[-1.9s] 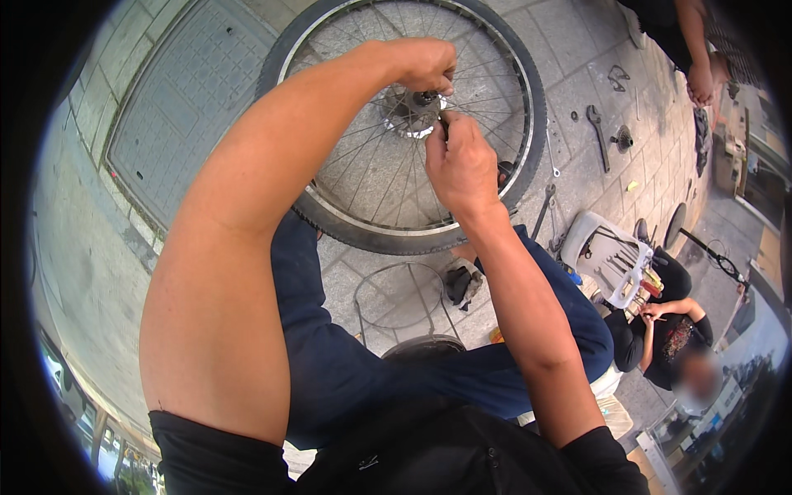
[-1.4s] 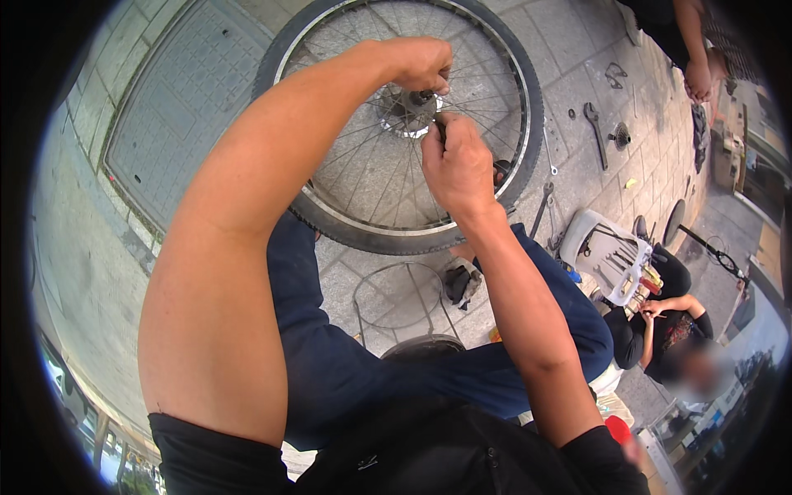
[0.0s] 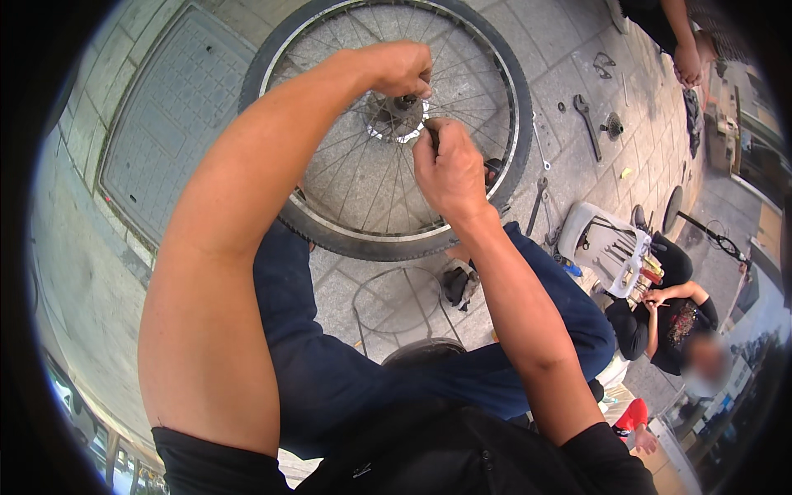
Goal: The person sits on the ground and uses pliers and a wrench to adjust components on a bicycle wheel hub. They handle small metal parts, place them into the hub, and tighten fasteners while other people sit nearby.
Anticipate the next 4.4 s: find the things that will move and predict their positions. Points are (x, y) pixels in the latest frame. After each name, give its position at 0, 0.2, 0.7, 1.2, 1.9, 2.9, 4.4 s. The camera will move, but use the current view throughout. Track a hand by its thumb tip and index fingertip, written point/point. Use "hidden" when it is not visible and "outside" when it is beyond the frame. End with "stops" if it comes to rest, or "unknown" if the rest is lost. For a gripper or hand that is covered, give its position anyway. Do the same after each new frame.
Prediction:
bicycle wheel with disc rotor: (387, 121) (386, 122) (387, 122) (393, 122) (410, 123) (398, 118) (386, 134)
dark steel axle with cone nut: (405, 101) (405, 101) (404, 101) (403, 100) (399, 100) (395, 97) (400, 86)
left hand: (426, 95)/(417, 86) (426, 95)/(417, 86) (425, 94)/(418, 85) (419, 93)/(414, 85) (409, 89)/(403, 85) (356, 177)/(335, 162) (296, 239)/(311, 216)
right hand: (423, 135)/(431, 123) (423, 134)/(432, 124) (422, 136)/(431, 125) (430, 141)/(438, 131) (431, 135)/(441, 133) (573, 189)/(570, 176) (455, 103)/(455, 94)

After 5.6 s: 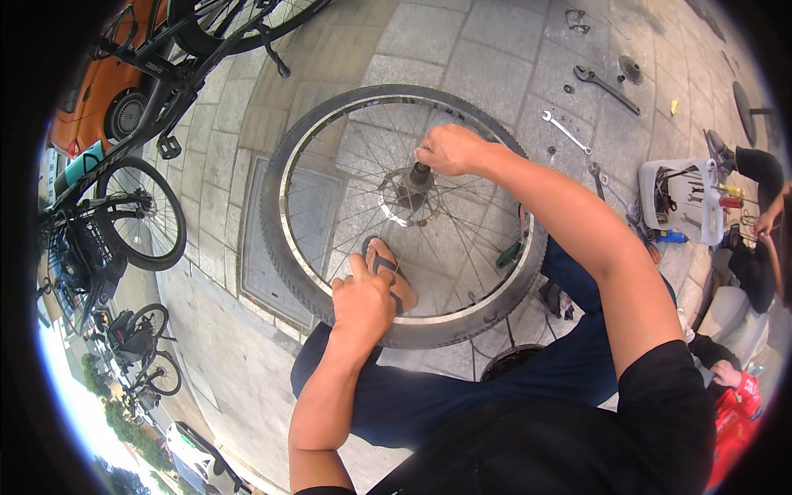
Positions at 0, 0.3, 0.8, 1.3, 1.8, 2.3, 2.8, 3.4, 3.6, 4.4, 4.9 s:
dark steel axle with cone nut: (421, 168) (426, 166) (434, 164) (440, 160) (437, 160) (431, 162) (426, 165) (426, 166) (425, 167) (422, 170) (422, 175)
left hand: (381, 297)/(387, 282) (382, 296)/(387, 279) (391, 293)/(389, 283) (398, 293)/(395, 280) (397, 290)/(395, 279) (393, 293)/(393, 280) (391, 292)/(391, 279) (393, 291)/(392, 280) (394, 293)/(392, 282) (389, 296)/(391, 280) (387, 297)/(388, 282)
right hand: (422, 156)/(433, 158) (429, 159)/(435, 153) (432, 156)/(437, 153) (432, 152)/(447, 151) (433, 153)/(449, 151) (427, 154)/(442, 153) (424, 156)/(435, 152) (422, 155)/(435, 151) (427, 157)/(439, 154) (416, 159)/(430, 158) (411, 162)/(423, 162)

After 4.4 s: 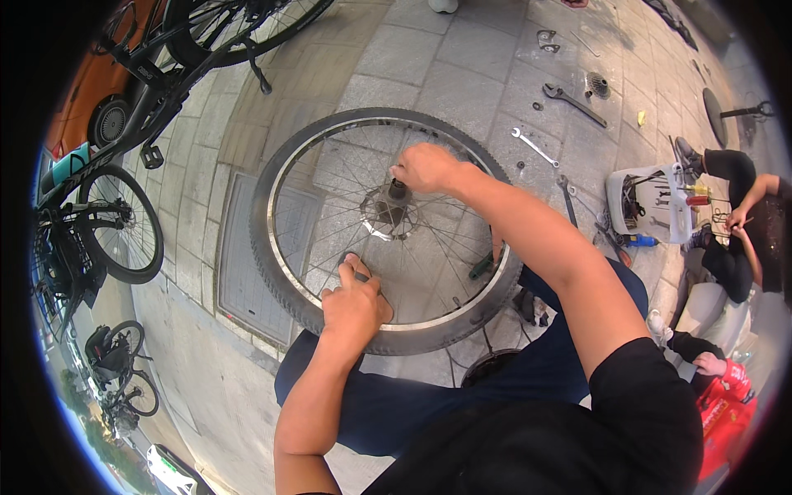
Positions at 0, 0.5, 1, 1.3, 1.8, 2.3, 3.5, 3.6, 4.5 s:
bicycle wheel with disc rotor: (387, 223) (390, 225) (392, 226) (394, 229) (388, 243) (388, 247) (394, 244) (395, 242) (399, 226)
small black metal ring: (536, 105) (536, 105) (536, 105) (536, 105) (536, 105) (534, 105) (526, 112) (522, 110) (477, 95)
left hand: (368, 307)/(369, 291) (365, 308)/(366, 293) (375, 319)/(369, 295) (385, 326)/(370, 300) (375, 338)/(361, 312) (377, 340)/(365, 314) (383, 341)/(372, 316) (384, 340)/(371, 316) (384, 311)/(381, 296)
right hand: (392, 175)/(405, 174) (387, 177)/(398, 178) (384, 184)/(394, 185) (474, 149)/(479, 150) (541, 117)/(545, 110) (538, 111)/(540, 105) (536, 126)/(535, 119) (536, 126)/(534, 120) (497, 114)/(503, 104)

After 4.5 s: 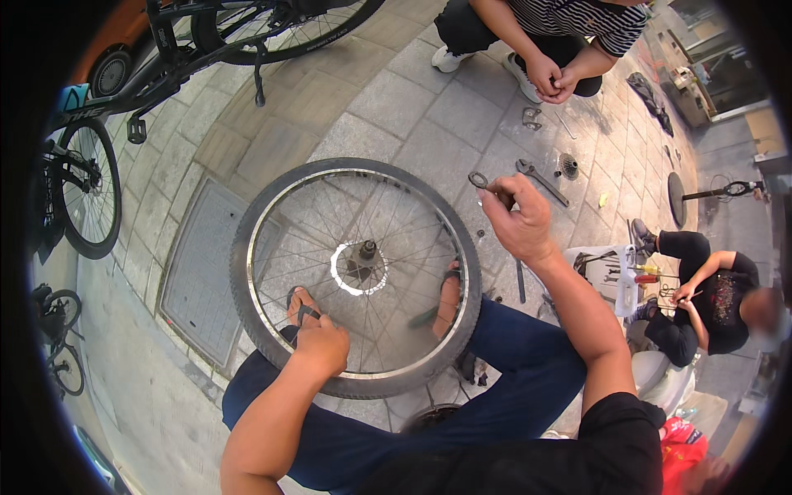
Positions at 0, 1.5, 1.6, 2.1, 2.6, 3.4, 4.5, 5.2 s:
dark steel axle with cone nut: (369, 246) (368, 246) (367, 245) (368, 236) (376, 227) (366, 214) (334, 245) (328, 270)
small black metal ring: (478, 179) (404, 231) (405, 232) (403, 234) (391, 248) (370, 245) (367, 244) (533, 264)
left hand: (335, 354)/(333, 338) (369, 245)/(364, 238) (370, 244)/(364, 238) (368, 237)/(365, 230) (377, 221)/(374, 214) (358, 196)/(356, 188) (322, 231)/(319, 224) (294, 261)/(290, 252)
right hand: (483, 192)/(491, 185) (406, 231)/(413, 238) (405, 232)/(413, 239) (399, 236)/(406, 243) (387, 249)/(396, 255) (369, 244)/(376, 246) (368, 251)/(365, 241) (530, 272)/(531, 274)

